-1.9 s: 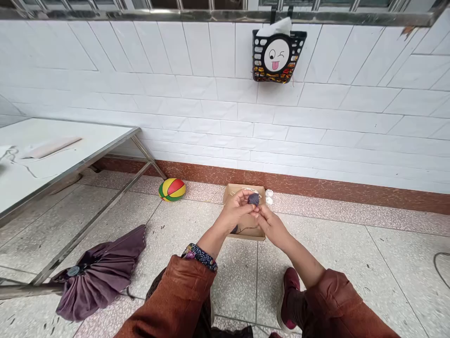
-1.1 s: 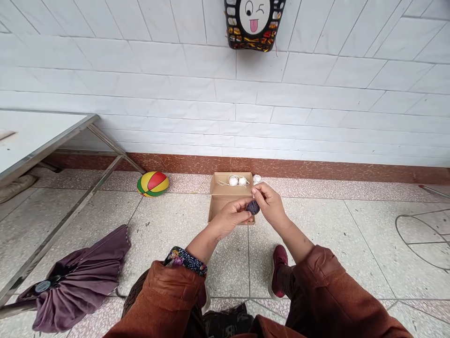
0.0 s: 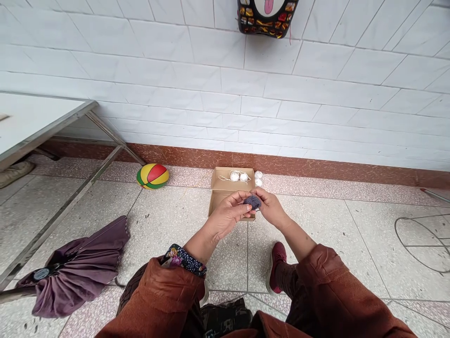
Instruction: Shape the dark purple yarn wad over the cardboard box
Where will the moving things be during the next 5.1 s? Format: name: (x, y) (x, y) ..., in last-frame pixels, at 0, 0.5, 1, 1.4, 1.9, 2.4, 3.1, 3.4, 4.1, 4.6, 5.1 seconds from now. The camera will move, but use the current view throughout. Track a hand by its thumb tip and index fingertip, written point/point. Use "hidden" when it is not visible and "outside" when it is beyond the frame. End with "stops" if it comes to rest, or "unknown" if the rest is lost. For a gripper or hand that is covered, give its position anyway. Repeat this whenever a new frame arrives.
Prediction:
dark purple yarn ball: (252, 202) (247, 198) (243, 196) (251, 201) (244, 196) (234, 187) (239, 189) (245, 200) (244, 205) (235, 191) (241, 195)
left hand: (252, 207)/(251, 198) (248, 201)/(244, 192) (247, 202)/(244, 191) (251, 207)/(250, 193) (251, 205)/(244, 194) (236, 193)/(229, 185) (241, 196)/(234, 185) (247, 208)/(244, 197) (247, 212)/(242, 192) (237, 198)/(230, 182) (242, 202)/(237, 186)
right hand: (251, 196)/(250, 201) (249, 203)/(241, 202) (250, 205)/(245, 207) (254, 196)/(251, 201) (249, 200)/(246, 203) (237, 203)/(235, 208) (240, 202)/(239, 206) (251, 196)/(250, 201) (254, 192)/(252, 196) (245, 204)/(242, 205) (243, 201)/(241, 205)

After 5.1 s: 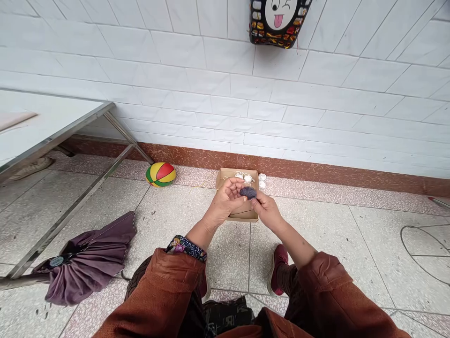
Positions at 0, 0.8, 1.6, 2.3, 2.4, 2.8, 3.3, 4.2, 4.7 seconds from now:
dark purple yarn ball: (247, 192) (247, 191) (244, 188) (253, 199) (251, 196) (244, 191) (252, 200) (238, 184) (255, 200)
left hand: (248, 199)/(244, 183) (246, 199)/(242, 181) (244, 194)/(244, 182) (252, 206)/(255, 190) (251, 202)/(251, 190) (249, 197)/(239, 189) (254, 208)/(252, 195) (243, 190)/(239, 179) (259, 208)/(253, 196)
right hand: (249, 198)/(247, 202) (246, 200)/(244, 204) (246, 203)/(245, 207) (253, 195)/(254, 200) (251, 198)/(250, 202) (247, 208)/(246, 210) (257, 191)/(256, 195) (246, 205)/(245, 209) (259, 192)/(257, 196)

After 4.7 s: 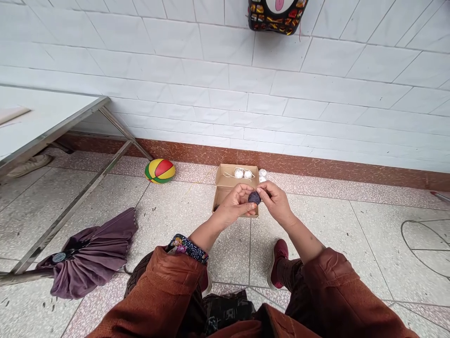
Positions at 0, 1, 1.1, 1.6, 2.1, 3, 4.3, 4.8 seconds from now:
dark purple yarn ball: (255, 197) (248, 192) (244, 190) (254, 203) (243, 191) (247, 194) (248, 199) (248, 195)
left hand: (259, 205)/(253, 193) (249, 200)/(246, 188) (247, 197)/(243, 187) (255, 211)/(253, 198) (247, 198)/(241, 187) (250, 202)/(244, 191) (250, 208)/(247, 190) (251, 205)/(246, 192)
right hand: (258, 189)/(257, 193) (252, 199)/(251, 204) (250, 202)/(249, 207) (257, 190)/(257, 194) (248, 204)/(247, 208) (254, 201)/(251, 204) (254, 193)/(253, 196) (254, 197)/(252, 201)

